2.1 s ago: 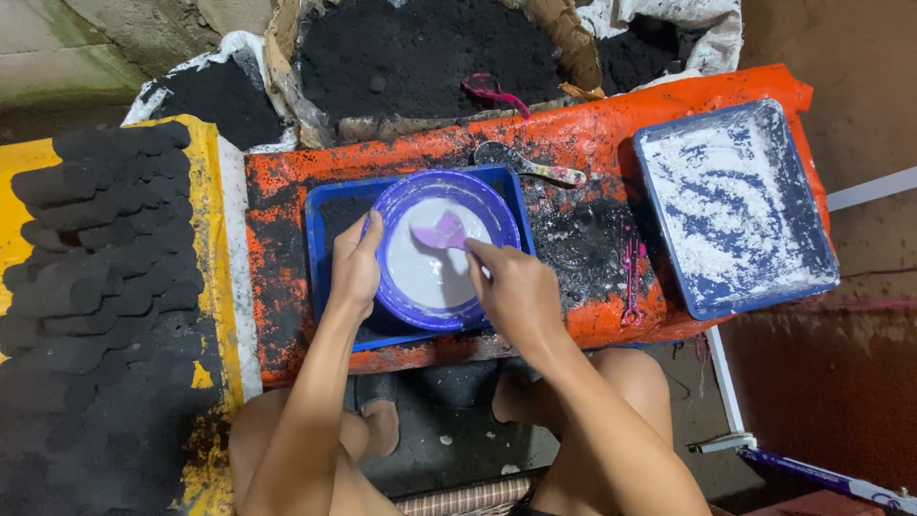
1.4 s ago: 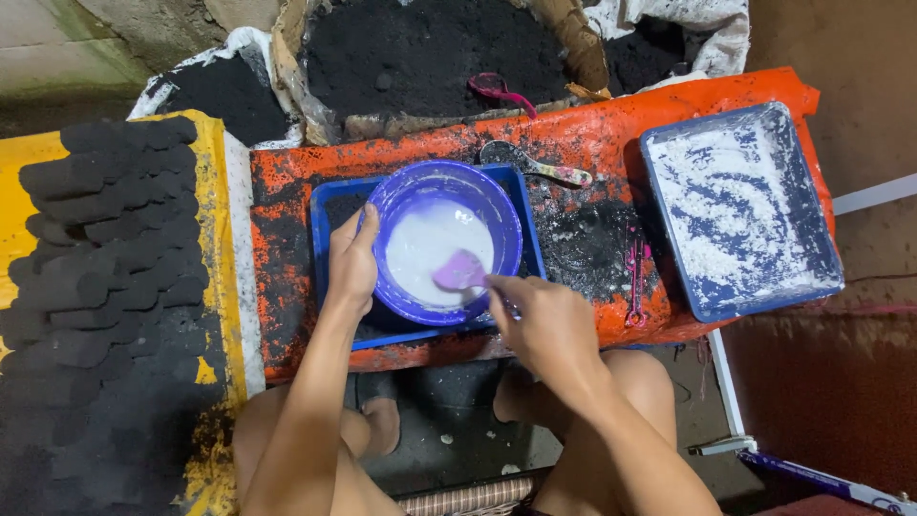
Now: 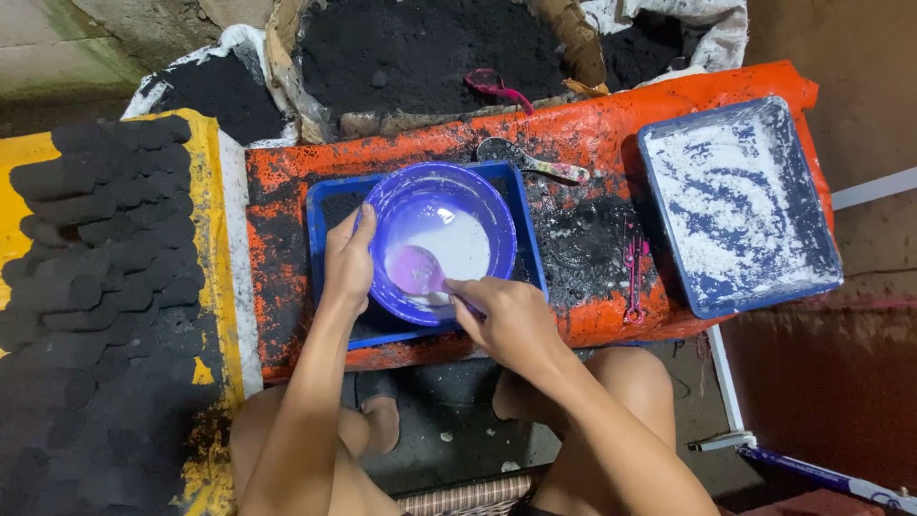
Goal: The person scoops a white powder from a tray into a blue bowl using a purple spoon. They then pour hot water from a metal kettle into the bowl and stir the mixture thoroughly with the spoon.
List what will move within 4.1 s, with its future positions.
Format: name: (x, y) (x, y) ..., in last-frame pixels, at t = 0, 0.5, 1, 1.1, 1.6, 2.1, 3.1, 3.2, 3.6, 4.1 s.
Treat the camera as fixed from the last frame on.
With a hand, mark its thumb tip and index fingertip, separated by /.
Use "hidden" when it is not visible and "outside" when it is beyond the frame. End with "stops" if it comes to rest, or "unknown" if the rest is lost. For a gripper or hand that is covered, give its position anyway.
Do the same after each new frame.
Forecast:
purple plastic spoon: (436, 282) (492, 267) (452, 238) (442, 246) (455, 292) (472, 242) (476, 250) (464, 245) (438, 291) (494, 257)
right hand: (455, 300)/(447, 291) (504, 286)/(500, 277) (467, 257)/(463, 250) (454, 268)/(449, 258) (470, 305)/(468, 298) (479, 263)/(479, 254) (483, 268)/(485, 259) (470, 265)/(470, 255) (447, 303)/(449, 296) (500, 272)/(505, 269)

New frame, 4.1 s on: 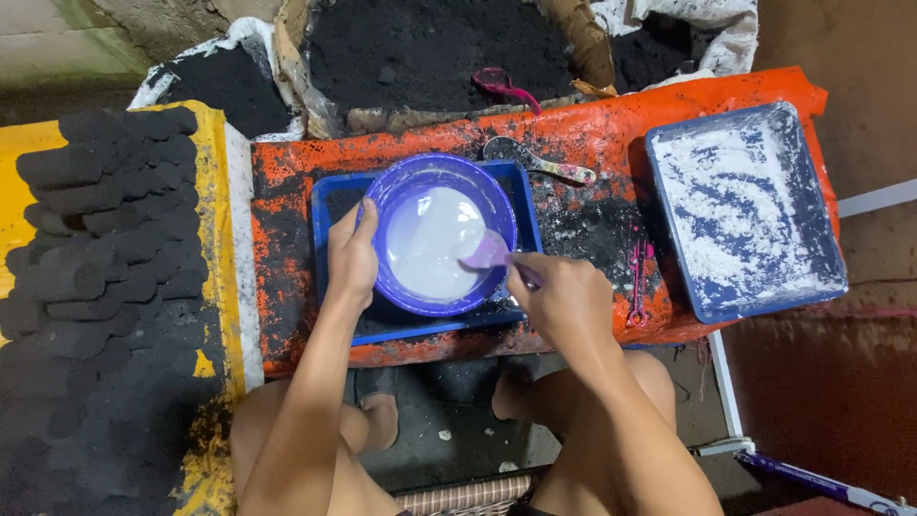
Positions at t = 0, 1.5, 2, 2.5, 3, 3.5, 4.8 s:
round blue-purple plastic bowl: (440, 235) (452, 242) (445, 237) (457, 245) (445, 237) (462, 248) (442, 241)
purple plastic spoon: (500, 257) (450, 258) (494, 280) (458, 252) (495, 281) (461, 255) (458, 292)
left hand: (367, 199)/(387, 193) (384, 199)/(407, 195) (371, 198)/(393, 195) (390, 202)/(416, 202) (376, 196)/(402, 193) (396, 203)/(421, 201) (371, 198)/(396, 197)
right hand: (506, 271)/(511, 269) (466, 275)/(459, 265) (504, 296)/(504, 288) (470, 269)/(466, 260) (507, 299)/(508, 290) (469, 273)/(468, 266) (467, 307)/(472, 301)

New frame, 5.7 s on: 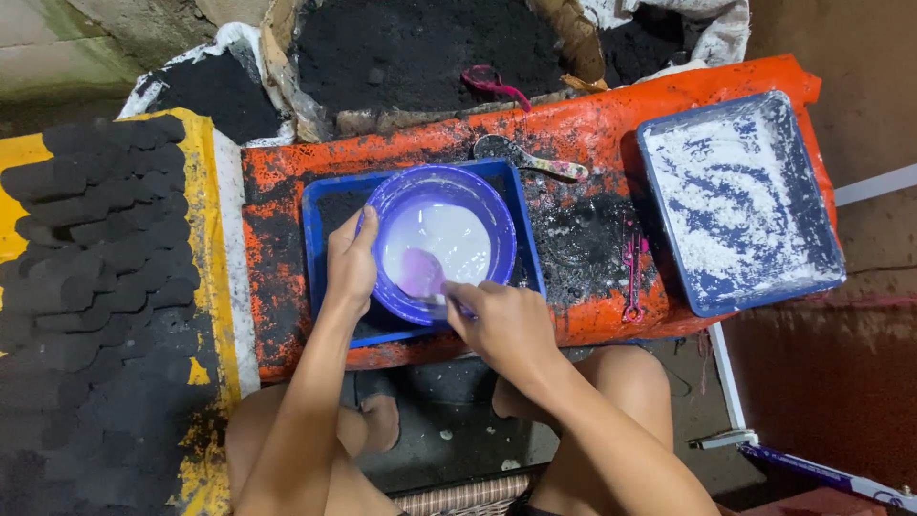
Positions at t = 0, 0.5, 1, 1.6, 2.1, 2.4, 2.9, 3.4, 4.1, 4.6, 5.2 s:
purple plastic spoon: (436, 285) (492, 262) (439, 280) (490, 259) (435, 261) (439, 295) (479, 252) (435, 273) (486, 251) (436, 280) (486, 245)
right hand: (449, 303)/(449, 292) (500, 281)/(502, 274) (454, 300)/(452, 295) (499, 286)/(497, 280) (453, 288)/(445, 276) (459, 316)/(450, 303) (494, 274)/(490, 265) (458, 296)/(445, 286) (499, 277)/(496, 267) (452, 305)/(448, 296) (498, 265)/(491, 255)

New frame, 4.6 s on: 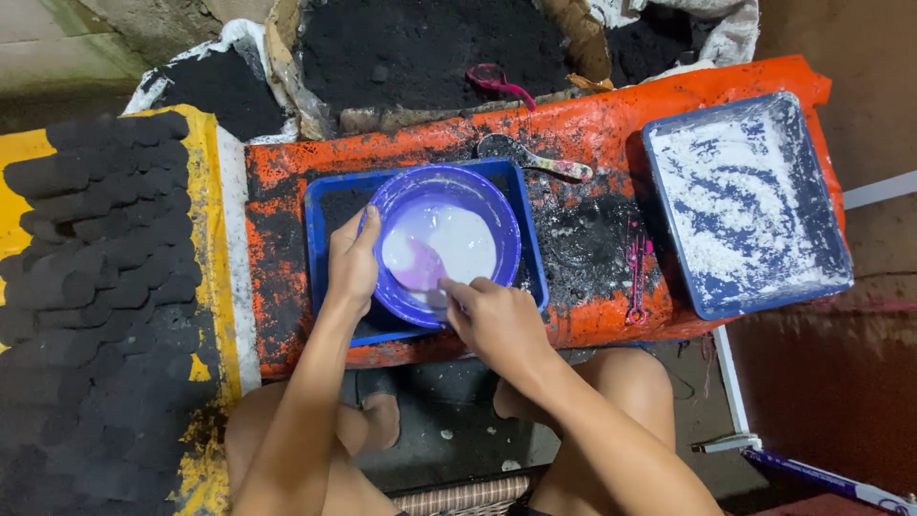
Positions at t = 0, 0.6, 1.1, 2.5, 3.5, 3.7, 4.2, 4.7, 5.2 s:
round blue-purple plastic bowl: (444, 245) (448, 247) (442, 243) (460, 272) (447, 240) (452, 248) (441, 240) (450, 247) (439, 241)
purple plastic spoon: (437, 280) (488, 244) (445, 291) (467, 283) (497, 245) (478, 242) (462, 292) (491, 236) (455, 293)
left hand: (372, 201)/(399, 197) (377, 204)/(401, 200) (371, 203)/(398, 198) (410, 230)/(415, 213) (376, 220)/(379, 188) (384, 222)/(389, 191) (372, 215)/(377, 184) (385, 220)/(392, 190) (373, 216)/(379, 185)
right hand: (453, 305)/(449, 296) (500, 265)/(493, 255) (463, 312)/(455, 299) (479, 296)/(478, 292) (511, 264)/(505, 254) (484, 261)/(481, 252) (476, 310)/(473, 301) (500, 256)/(496, 244) (469, 309)/(469, 303)

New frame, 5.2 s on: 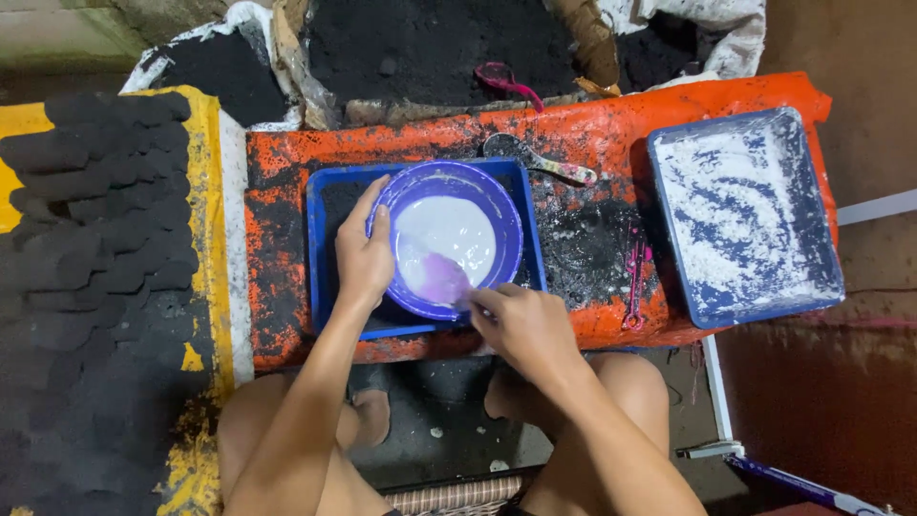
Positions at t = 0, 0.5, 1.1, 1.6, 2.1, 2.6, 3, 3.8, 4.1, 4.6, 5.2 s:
round blue-purple plastic bowl: (446, 238) (453, 243) (439, 233) (452, 245) (435, 233) (449, 245) (438, 237) (452, 243) (448, 241) (465, 254) (448, 239)
purple plastic spoon: (460, 291) (486, 238) (480, 278) (473, 240) (456, 284) (464, 234) (441, 289) (439, 263) (472, 288) (470, 248) (504, 266)
left hand: (381, 210)/(388, 178) (387, 211)/(395, 180) (371, 204)/(378, 172) (386, 210)/(394, 179) (365, 202)/(373, 171) (383, 209)/(393, 179) (371, 206)/(381, 173) (387, 210)/(396, 180) (381, 207)/(389, 177) (401, 216)/(410, 187) (380, 207)/(387, 176)
right hand: (473, 308)/(473, 302) (494, 256)/(492, 248) (490, 296)/(491, 289) (479, 262)/(478, 253) (468, 308)/(471, 305) (472, 258)/(469, 247) (458, 306)/(455, 302) (453, 284)/(453, 281) (485, 308)/(485, 304) (477, 268)/(476, 261) (520, 287)/(514, 278)

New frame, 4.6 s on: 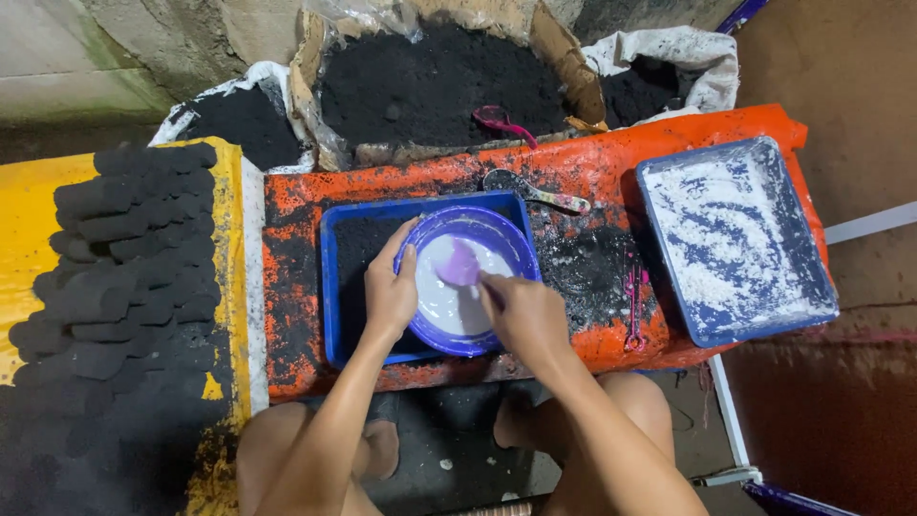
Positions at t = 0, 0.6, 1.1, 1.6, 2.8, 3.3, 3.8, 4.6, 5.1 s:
round blue-purple plastic bowl: (467, 280) (451, 266) (458, 274) (444, 263) (453, 270) (442, 263) (452, 270) stops
purple plastic spoon: (471, 274) (505, 290) (449, 275) (495, 288) (488, 263) (445, 308) (480, 265) (500, 273) (439, 299)
left hand: (407, 246)/(415, 220) (388, 239)/(394, 210) (399, 243)/(405, 215) (381, 235)/(386, 207) (393, 240)/(399, 211) (379, 235)/(386, 208) (392, 238)/(399, 210) stops
right hand: (479, 292)/(478, 287) (520, 309)/(514, 301) (460, 294)/(458, 285) (506, 307)/(504, 301) (495, 283)/(493, 276) (461, 321)/(459, 317) (489, 287)/(485, 279) (506, 294)/(508, 291) (454, 317)/(454, 312)

